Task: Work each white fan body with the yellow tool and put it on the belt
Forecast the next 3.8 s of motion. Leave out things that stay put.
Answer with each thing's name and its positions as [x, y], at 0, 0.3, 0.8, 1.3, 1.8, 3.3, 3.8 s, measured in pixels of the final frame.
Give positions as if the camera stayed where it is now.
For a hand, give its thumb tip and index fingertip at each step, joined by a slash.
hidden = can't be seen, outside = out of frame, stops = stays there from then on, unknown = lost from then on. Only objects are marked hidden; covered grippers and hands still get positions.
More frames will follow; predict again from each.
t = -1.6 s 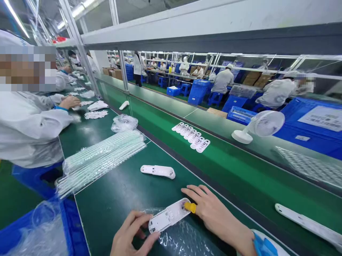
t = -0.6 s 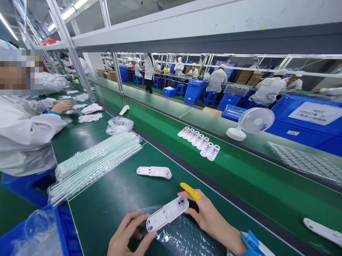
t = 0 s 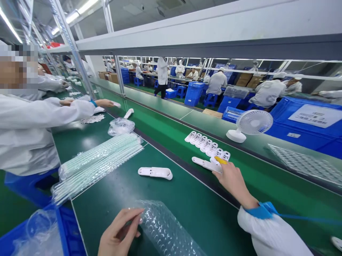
white fan body: [207, 164] [221, 181] stops
white fan body: [155, 172] [155, 172] [155, 172] [154, 173] [157, 177] [163, 210] [166, 217]
clear plastic sheet of round stickers: [165, 229] [160, 229] [152, 237] [155, 233] [152, 233] [163, 239] [166, 240]
left hand: [141, 218]/[144, 210] [142, 215]/[133, 194] [142, 219]/[136, 203] [131, 220]/[129, 203] [131, 218]/[138, 209] [149, 223]/[149, 212] [150, 235]/[152, 222]
right hand: [213, 171]/[212, 163] [166, 210]/[160, 211] [153, 220]/[149, 225] [167, 186]/[165, 189] [168, 186]/[166, 188] [180, 202]/[180, 201] [182, 207]/[177, 196]

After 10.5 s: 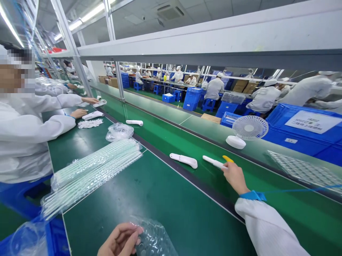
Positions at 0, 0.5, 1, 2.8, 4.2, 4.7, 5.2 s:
white fan body: [215, 163] [147, 185] [149, 182] [152, 192] [158, 229] [157, 230] [157, 233]
clear plastic sheet of round stickers: hidden [152, 248] [142, 249] [141, 244] outside stops
right hand: [224, 167]/[223, 167] [159, 189]/[154, 191] [152, 231]/[149, 238] [170, 206]/[167, 209] [182, 217]/[184, 232] [182, 218]/[172, 226] [181, 217]/[175, 228]

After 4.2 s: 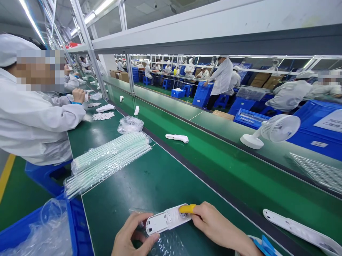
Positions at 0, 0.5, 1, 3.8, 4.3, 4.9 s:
white fan body: [169, 219] [168, 220] [168, 223] [208, 161] [263, 213] [263, 213]
white fan body: [177, 138] [177, 138] [177, 138] [177, 138] [161, 181] [164, 182]
clear plastic sheet of round stickers: [166, 243] [166, 243] [166, 243] hidden [163, 234] [162, 238]
right hand: [191, 211]/[192, 225] [190, 212]/[180, 218] [189, 211]/[183, 220] [217, 169]/[216, 170] [169, 190]/[167, 184] [164, 218]/[168, 211]

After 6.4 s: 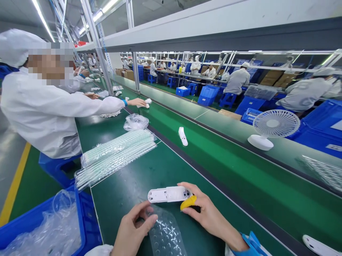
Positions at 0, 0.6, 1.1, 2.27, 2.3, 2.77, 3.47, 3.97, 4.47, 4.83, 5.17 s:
white fan body: [169, 194] [172, 210] [172, 213] [203, 150] [204, 150] [213, 159] stops
white fan body: [183, 136] [183, 136] [183, 136] [183, 136] [183, 136] [224, 159] [154, 180] stops
clear plastic sheet of round stickers: [165, 232] [169, 240] [169, 241] hidden hidden hidden [161, 224] [157, 231] [160, 230] [159, 227] [159, 226]
left hand: [154, 210]/[153, 201] [160, 219]/[159, 208] [161, 221]/[160, 211] unknown
right hand: [183, 207]/[181, 212] [191, 201]/[190, 206] [191, 204]/[191, 215] [201, 156]/[204, 155] [201, 155]/[205, 153] [218, 148]/[219, 147] [172, 185]/[173, 178] [160, 215]/[156, 220] [161, 219]/[156, 227] [166, 207]/[164, 214] [166, 191]/[163, 195]

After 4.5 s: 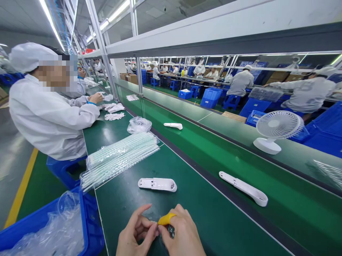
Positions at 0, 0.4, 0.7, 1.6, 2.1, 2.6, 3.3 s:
white fan body: [157, 184] [157, 184] [156, 183] [181, 216] [184, 224] [184, 224] [216, 166]
clear plastic sheet of round stickers: [164, 235] [162, 231] [162, 230] [193, 244] [193, 244] [193, 244] [187, 230]
left hand: [156, 223]/[150, 205] [151, 218]/[150, 204] [142, 214]/[147, 213] [161, 226]/[164, 215] [163, 234]/[166, 215] [163, 235]/[166, 218] [152, 219]/[154, 208]
right hand: [164, 224]/[159, 232] [169, 211]/[167, 218] [169, 195]/[166, 199] [199, 224]/[199, 229] [204, 220]/[198, 225] [209, 227]/[197, 201] [226, 173]/[225, 164]

